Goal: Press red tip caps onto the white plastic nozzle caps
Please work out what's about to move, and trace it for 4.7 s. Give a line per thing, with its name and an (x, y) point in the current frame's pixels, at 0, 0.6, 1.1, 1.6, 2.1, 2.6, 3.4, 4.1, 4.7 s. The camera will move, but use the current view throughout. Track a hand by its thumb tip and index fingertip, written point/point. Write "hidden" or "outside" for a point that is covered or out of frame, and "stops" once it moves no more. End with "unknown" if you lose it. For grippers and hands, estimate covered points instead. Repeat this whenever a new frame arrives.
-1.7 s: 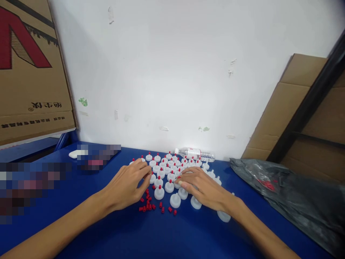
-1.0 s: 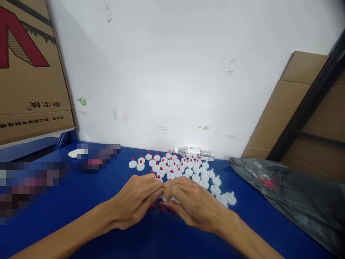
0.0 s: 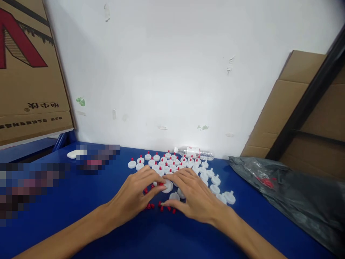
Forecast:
white plastic nozzle cap: (167, 186) (168, 187) (168, 187) (163, 193) stops
left hand: (163, 188)/(164, 188) (157, 177)/(152, 193) (147, 181)/(144, 187) (156, 177)/(160, 176) (163, 183)/(161, 186) (143, 158)/(136, 176) (152, 174)/(154, 172) (137, 155)/(134, 168) (137, 177)/(136, 182)
right hand: (164, 202)/(163, 180) (166, 189)/(161, 182) (166, 192)/(164, 187) (164, 192)/(161, 190) (165, 191)/(165, 179) (175, 174)/(174, 167) (158, 176)/(158, 173) (167, 166)/(162, 159) (151, 169)/(152, 167)

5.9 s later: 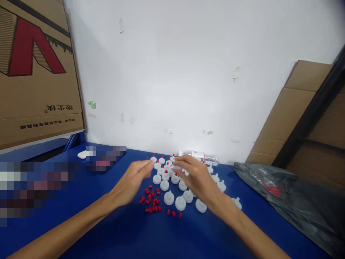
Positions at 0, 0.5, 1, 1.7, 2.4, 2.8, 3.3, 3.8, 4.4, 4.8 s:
left hand: (153, 161)/(144, 174) (148, 182)/(147, 186) (156, 171)/(157, 173) (149, 170)/(145, 177) (158, 174)/(159, 175) (160, 176)/(154, 188) (150, 172)/(150, 176) (150, 166)/(150, 168) (158, 173)/(153, 186) (147, 179)/(143, 186)
right hand: (175, 170)/(171, 167) (172, 182)/(173, 183) (175, 178)/(175, 174) (177, 176)/(174, 175) (175, 180)/(176, 177) (172, 184)/(170, 189) (183, 174)/(179, 177) (184, 171)/(180, 171) (170, 186)/(165, 177) (189, 172)/(189, 169)

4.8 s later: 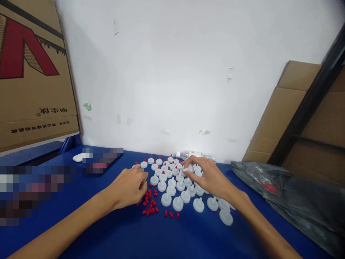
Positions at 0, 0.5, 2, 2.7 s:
left hand: (144, 180)/(139, 187) (163, 170)/(162, 170) (160, 179)/(157, 184) (171, 173)/(171, 171)
right hand: (185, 172)/(185, 169) (174, 188)/(177, 189) (199, 196)/(199, 192) (182, 171)/(184, 168)

